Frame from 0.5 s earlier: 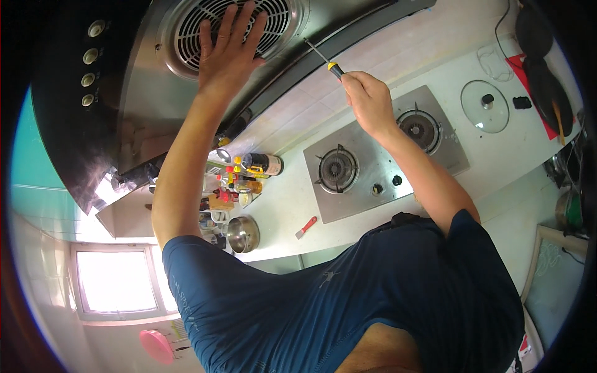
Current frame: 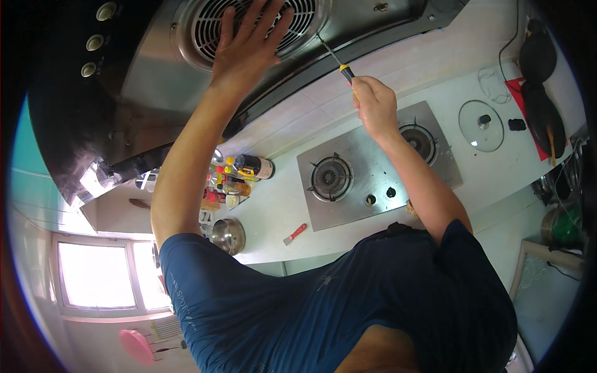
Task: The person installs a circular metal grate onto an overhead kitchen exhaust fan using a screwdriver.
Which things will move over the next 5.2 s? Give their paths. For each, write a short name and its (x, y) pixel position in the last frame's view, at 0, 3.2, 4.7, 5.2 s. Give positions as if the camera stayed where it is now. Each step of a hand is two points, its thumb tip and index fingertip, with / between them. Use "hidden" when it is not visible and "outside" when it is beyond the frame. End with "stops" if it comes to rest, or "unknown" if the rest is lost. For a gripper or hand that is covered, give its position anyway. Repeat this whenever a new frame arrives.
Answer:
yellow and black screwdriver: (346, 71) (412, 183) (379, 192) (386, 194)
small metal screw: (318, 35) hidden (338, 175) (343, 184)
left hand: (275, 63)/(287, 16) (265, 68)/(284, 44) (331, 179)/(337, 179) (334, 181)/(340, 185)
right hand: (356, 81)/(350, 89) (418, 188)/(419, 187) (388, 198)/(383, 197) (396, 200)/(393, 193)

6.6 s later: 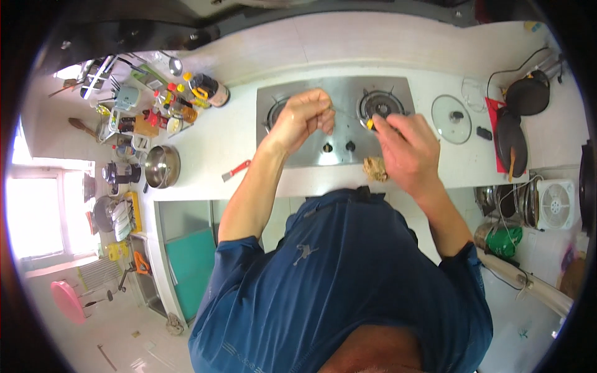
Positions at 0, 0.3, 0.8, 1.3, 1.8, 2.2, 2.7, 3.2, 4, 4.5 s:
yellow and black screwdriver: (370, 124) (370, 120) (373, 111) (386, 107) (389, 102) (387, 96) (382, 56) (372, 19) (366, 14) (368, 14)
small metal screw: hidden hidden (334, 73) (356, 67) (362, 63) (360, 55) (360, 13) outside outside outside
left hand: (327, 100)/(326, 111) (329, 86)/(326, 99) (328, 68)/(327, 84) (262, 1)/outside outside outside outside outside outside outside
right hand: (385, 134)/(380, 121) (374, 132)/(378, 118) (373, 123)/(377, 109) (388, 118)/(391, 106) (389, 114)/(393, 102) (387, 106)/(390, 95) (382, 65)/(382, 58) (371, 23)/(368, 21) (363, 19)/(361, 19) (364, 17)/(362, 16)

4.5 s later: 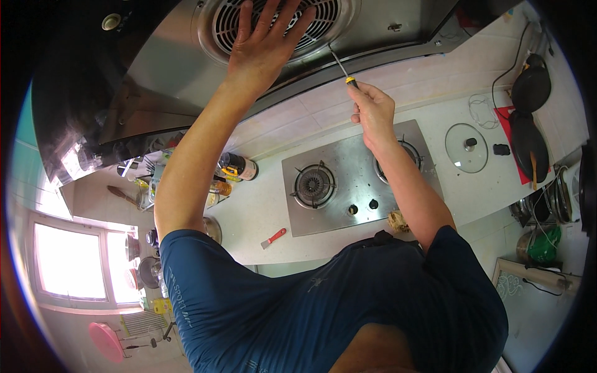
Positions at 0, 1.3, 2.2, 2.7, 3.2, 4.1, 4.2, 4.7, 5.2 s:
yellow and black screwdriver: (352, 83) (335, 87) (337, 85) (338, 86) (343, 83) (353, 79) stops
circular metal grate: (276, 19) (272, 24) (271, 23) (274, 23) (281, 26) (292, 24) stops
left hand: (283, 40)/(309, 13) (329, 58)/(337, 60) (332, 54)/(333, 54) (333, 53)/(335, 52) (336, 49)/(338, 48) (343, 51)/(344, 47) stops
right hand: (349, 88)/(348, 87) (339, 78)/(329, 81) (345, 84)/(337, 92) (344, 84)/(340, 88) (350, 83)/(342, 87) (353, 88)/(354, 86) (353, 88)/(355, 85) (353, 86)/(352, 86) (364, 84)/(359, 87)

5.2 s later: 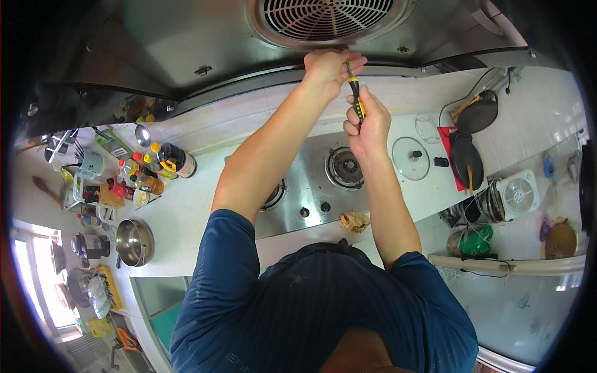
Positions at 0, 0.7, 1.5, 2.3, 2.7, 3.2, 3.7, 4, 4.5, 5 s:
circular metal grate: (327, 11) (329, 11) (329, 11) (329, 11) (329, 11) (329, 11) (313, 4) outside outside (317, 25)
small metal screw: hidden (343, 50) (344, 50) (343, 49) (343, 48) (341, 48) (345, 49) (352, 49) (364, 54) (347, 48)
left hand: (345, 52)/(348, 51) (352, 57)/(358, 60) (352, 57)/(355, 56) (350, 60)/(354, 62) (355, 58)/(356, 62) (353, 53)/(351, 58) (352, 47)/(371, 37) (377, 40)/(403, 43) (369, 40)/(382, 41) (303, 126)/(313, 118)
right hand: (365, 90)/(357, 91) (352, 100)/(363, 96) (366, 98)/(366, 100) (373, 101)/(360, 103) (374, 102)/(368, 104) (357, 100)/(368, 96) (349, 99)/(365, 97) (345, 98)/(360, 98) (351, 94)/(373, 96) (353, 91)/(369, 95)

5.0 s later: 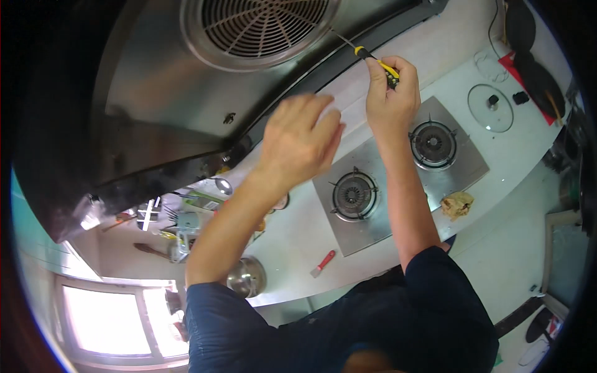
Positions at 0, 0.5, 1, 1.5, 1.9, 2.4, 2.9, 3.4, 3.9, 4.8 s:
yellow and black screwdriver: (364, 55) (376, 48) (383, 46) (387, 41) (380, 47) (378, 44) (379, 47) (383, 45) (379, 41) (376, 48)
small metal screw: (332, 29) (335, 29) (340, 26) (346, 24) (341, 28) (336, 29) (336, 31) (339, 28) (336, 29) (334, 31)
left hand: (337, 126)/(338, 114) (310, 222)/(308, 217) (314, 245)/(315, 242) (320, 214)/(315, 198) (310, 86)/(303, 72) (318, 55)/(315, 54) (320, 49)/(321, 51) (323, 46)/(329, 42) (322, 45)/(329, 40) (315, 49)/(324, 50)
right hand: (370, 65)/(389, 60) (389, 52)/(404, 49) (401, 50)/(411, 48) (396, 54)/(408, 53) (386, 62)/(398, 55) (390, 51)/(398, 48) (391, 50)/(400, 51) (394, 49)/(401, 50) (392, 44)/(402, 44) (389, 57)/(395, 53)

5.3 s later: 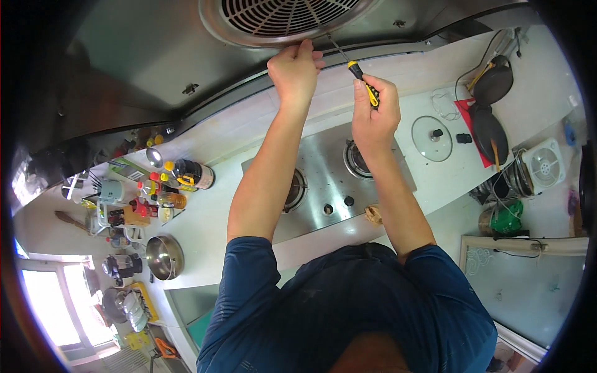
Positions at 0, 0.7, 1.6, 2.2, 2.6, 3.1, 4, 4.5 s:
small metal screw: (329, 36) (338, 34) (341, 31) (346, 32) (342, 31) stops
left hand: (308, 42)/(312, 49) (323, 38)/(312, 42) (320, 38)/(308, 38) (318, 37)/(307, 36) (320, 37)/(311, 36) (323, 35)/(325, 30) (324, 36)/(319, 31) (327, 38)/(320, 35)
right hand: (358, 84)/(367, 80) (354, 86)/(366, 81) (346, 90)/(361, 83) (357, 83)/(368, 81) (354, 84)/(365, 82) (355, 82)/(366, 82) (355, 87)/(369, 83) (357, 83)/(373, 80)

